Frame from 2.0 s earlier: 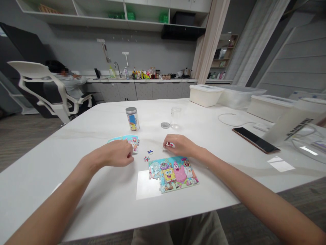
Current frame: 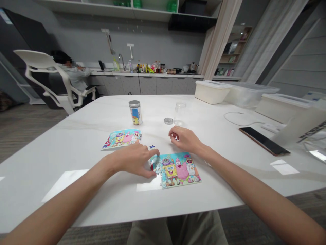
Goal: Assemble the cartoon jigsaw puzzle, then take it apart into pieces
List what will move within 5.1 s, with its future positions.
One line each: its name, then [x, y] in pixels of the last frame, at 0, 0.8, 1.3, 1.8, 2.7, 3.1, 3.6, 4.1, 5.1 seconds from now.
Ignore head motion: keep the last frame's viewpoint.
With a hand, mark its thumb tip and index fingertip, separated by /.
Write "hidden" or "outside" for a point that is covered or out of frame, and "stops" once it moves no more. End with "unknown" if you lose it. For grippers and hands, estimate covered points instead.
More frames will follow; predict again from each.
cartoon jigsaw puzzle: [176, 169] [180, 167] stops
red and pale blue puzzle piece: hidden hidden [167, 137] [166, 139] [164, 148] [162, 141] [168, 145] [168, 144] [165, 151]
left hand: [154, 173]/[155, 158] [160, 169]/[159, 156] [163, 167]/[162, 155] [159, 150]/[157, 146] [160, 147]/[157, 149] [156, 147]/[155, 136] [147, 148]/[145, 148] [143, 150]/[145, 152] [144, 170]/[151, 174]
right hand: [173, 137]/[171, 137] [173, 137]/[170, 137] [168, 135]/[167, 134] [167, 141]/[167, 138] [164, 149]/[164, 147] [165, 144]/[164, 142] [171, 141]/[167, 142] [175, 141]/[172, 141] [167, 150]/[162, 152]

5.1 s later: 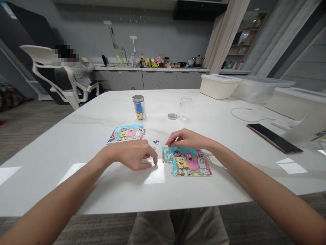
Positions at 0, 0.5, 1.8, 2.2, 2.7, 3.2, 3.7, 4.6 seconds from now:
red and pale blue puzzle piece: [169, 146] [170, 148] [170, 170] [171, 171] [171, 170] [172, 170] [171, 171] hidden
left hand: [149, 164]/[156, 168] [148, 166]/[155, 170] [154, 186]/[171, 178] [156, 188]/[170, 182] [157, 190]/[171, 180] [157, 183]/[168, 176] [164, 175]/[165, 175] [165, 176]/[164, 176]
right hand: [172, 145]/[167, 147] [171, 150]/[167, 145] [171, 169]/[164, 168] [172, 159]/[169, 161] [179, 170]/[176, 171] [179, 170]/[176, 170] [180, 170]/[176, 170] [182, 173]/[177, 172]

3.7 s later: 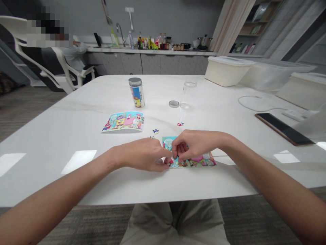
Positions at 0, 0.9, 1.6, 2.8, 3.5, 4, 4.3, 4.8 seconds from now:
red and white puzzle piece: [180, 124] [180, 124] [180, 124] [180, 128] [178, 133] [172, 138] [165, 151] [165, 156]
left hand: [164, 166]/[164, 166] [164, 167]/[164, 167] [146, 145]/[136, 151] [150, 139]/[149, 135] [150, 141]/[149, 136] [151, 141]/[152, 138] [155, 155]/[159, 159] [155, 161]/[160, 164]
right hand: [180, 162]/[176, 161] [182, 164]/[177, 163] [184, 125]/[182, 122] [184, 129]/[179, 126] [181, 134]/[176, 133] [172, 139]/[172, 139] [168, 151]/[167, 152] [169, 153]/[167, 153]

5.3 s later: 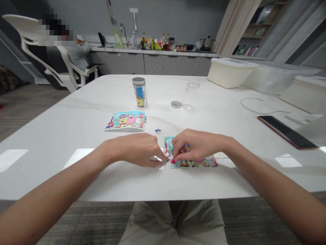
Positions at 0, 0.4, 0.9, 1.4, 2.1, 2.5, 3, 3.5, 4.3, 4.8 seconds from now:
dark blue and white puzzle piece: [158, 131] [158, 131] [158, 131] [158, 131] [159, 131] [160, 133] [168, 161] [165, 167] [168, 160] [168, 163]
left hand: [159, 162]/[165, 167] [158, 162]/[162, 166] [167, 169]/[171, 165] [161, 154]/[162, 154] [160, 134]/[157, 132] [160, 135]/[158, 133] [164, 166]/[167, 160] [156, 171]/[162, 166] [160, 163]/[165, 156] [161, 167]/[166, 162]
right hand: [176, 160]/[174, 164] [179, 167]/[179, 173] [183, 161]/[181, 164] [181, 158]/[182, 162] [177, 140]/[185, 144] [177, 141]/[185, 144] stops

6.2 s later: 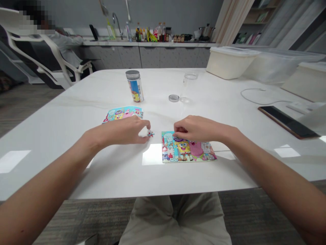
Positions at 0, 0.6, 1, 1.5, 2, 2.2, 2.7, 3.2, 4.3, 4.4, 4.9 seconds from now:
cartoon jigsaw puzzle: [188, 148] [188, 148] [188, 148] [188, 148] [188, 148] [188, 148] [188, 148] [188, 148] [192, 145] [190, 145] [179, 136]
multicolored puzzle piece: [151, 133] [159, 136] [165, 144] [167, 149] [167, 148] [167, 148] [167, 150] [166, 150] hidden hidden hidden
left hand: [149, 138]/[147, 133] [157, 140]/[158, 133] [158, 151]/[159, 151] [155, 162]/[164, 162] [153, 163]/[161, 164] [154, 163]/[161, 163] [154, 163]/[160, 164] [153, 163]/[162, 161] [180, 162]/[193, 146] [181, 168]/[196, 153] [175, 148]/[181, 133]
right hand: [177, 135]/[182, 139] [167, 136]/[164, 135] [171, 142]/[165, 144] [174, 149]/[170, 151] [174, 148]/[171, 150] [174, 150]/[170, 151] [171, 151]/[169, 152] [171, 150]/[168, 152] [175, 109]/[171, 115] [176, 106]/[172, 114] [179, 108]/[175, 114]

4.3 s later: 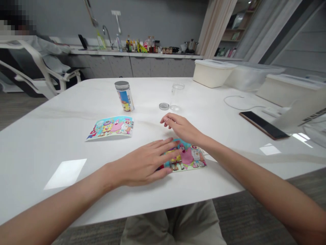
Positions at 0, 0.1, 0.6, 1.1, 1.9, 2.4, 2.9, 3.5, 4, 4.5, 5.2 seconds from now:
cartoon jigsaw puzzle: [181, 154] [180, 154] [169, 146] [161, 142] [157, 135] [156, 137] stops
left hand: [172, 173]/[184, 155] [173, 178]/[187, 162] [166, 158]/[172, 142] [163, 147]/[165, 141] [156, 138]/[158, 127] [136, 154]/[142, 129] [136, 150]/[142, 128] [136, 150]/[143, 128] [143, 152]/[148, 130] [148, 151]/[151, 131] [154, 150]/[158, 130]
right hand: [165, 119]/[161, 124] [166, 116]/[163, 123] [169, 117]/[166, 123] [158, 132]/[153, 125] [163, 122]/[158, 119] [173, 110]/[167, 113] [171, 139]/[163, 121] [174, 146]/[160, 125] [168, 147]/[156, 127] [163, 149]/[152, 128] [158, 152]/[146, 124]

